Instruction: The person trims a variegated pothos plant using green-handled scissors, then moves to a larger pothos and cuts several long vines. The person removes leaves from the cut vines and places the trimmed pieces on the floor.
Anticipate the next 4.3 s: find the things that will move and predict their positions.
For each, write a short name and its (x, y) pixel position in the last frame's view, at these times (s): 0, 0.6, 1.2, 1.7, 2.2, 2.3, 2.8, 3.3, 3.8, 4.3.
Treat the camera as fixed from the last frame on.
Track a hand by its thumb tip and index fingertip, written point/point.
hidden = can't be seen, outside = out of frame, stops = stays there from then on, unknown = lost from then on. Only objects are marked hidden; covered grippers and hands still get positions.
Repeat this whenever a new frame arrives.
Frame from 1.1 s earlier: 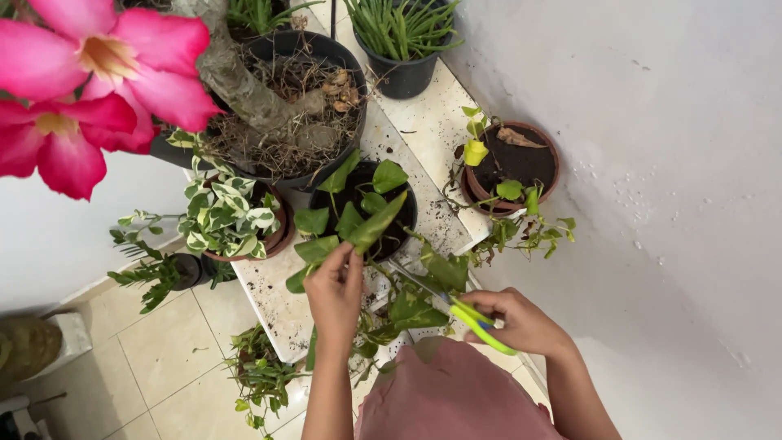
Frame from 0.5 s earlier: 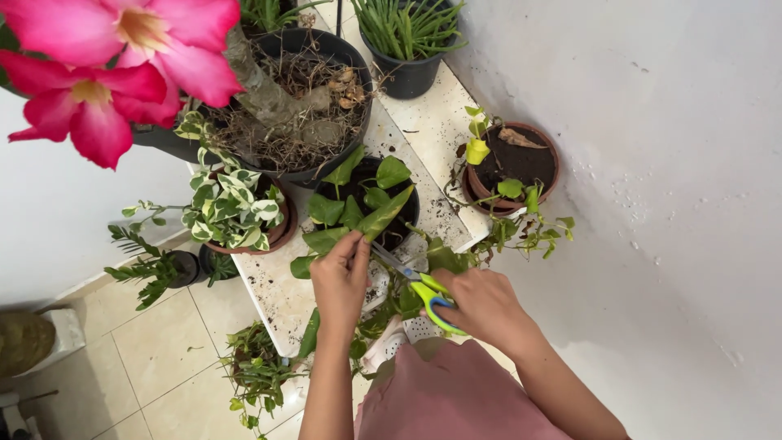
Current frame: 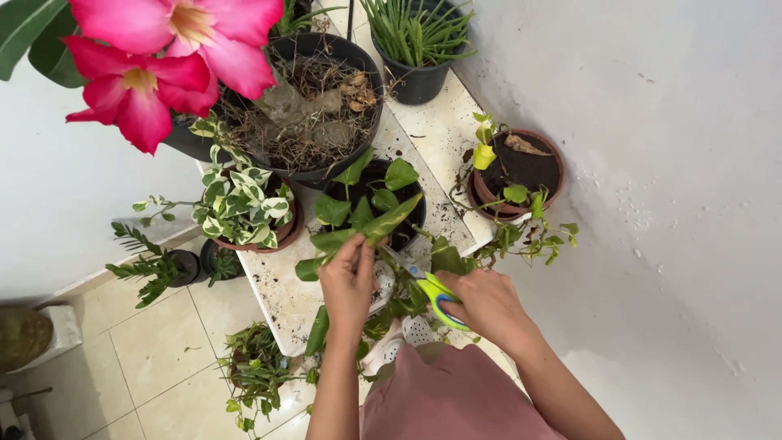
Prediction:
green-handled scissors: (426, 284) (504, 281) (451, 227) (440, 216) (441, 215) (441, 215) (442, 214) hidden hidden hidden
long variegated pothos leaf: (389, 220) (352, 351) hidden hidden hidden hidden hidden hidden hidden hidden
left hand: (366, 246)/(373, 238) (326, 359)/(340, 356) (295, 263)/(298, 240) (360, 208)/(358, 195) (326, 201)/(321, 187) (347, 200)/(333, 185) (348, 193)/(338, 172) (345, 189)/(337, 171) (347, 189)/(340, 172) (347, 195)/(344, 176)
right hand: (446, 306)/(439, 282) (507, 310)/(493, 285) (466, 247)/(462, 228) (452, 218)/(447, 211) (391, 198)/(384, 168) (386, 188)/(381, 180) (391, 167)/(378, 160) (408, 219)/(384, 206) (405, 221)/(377, 198) (400, 220)/(373, 215)

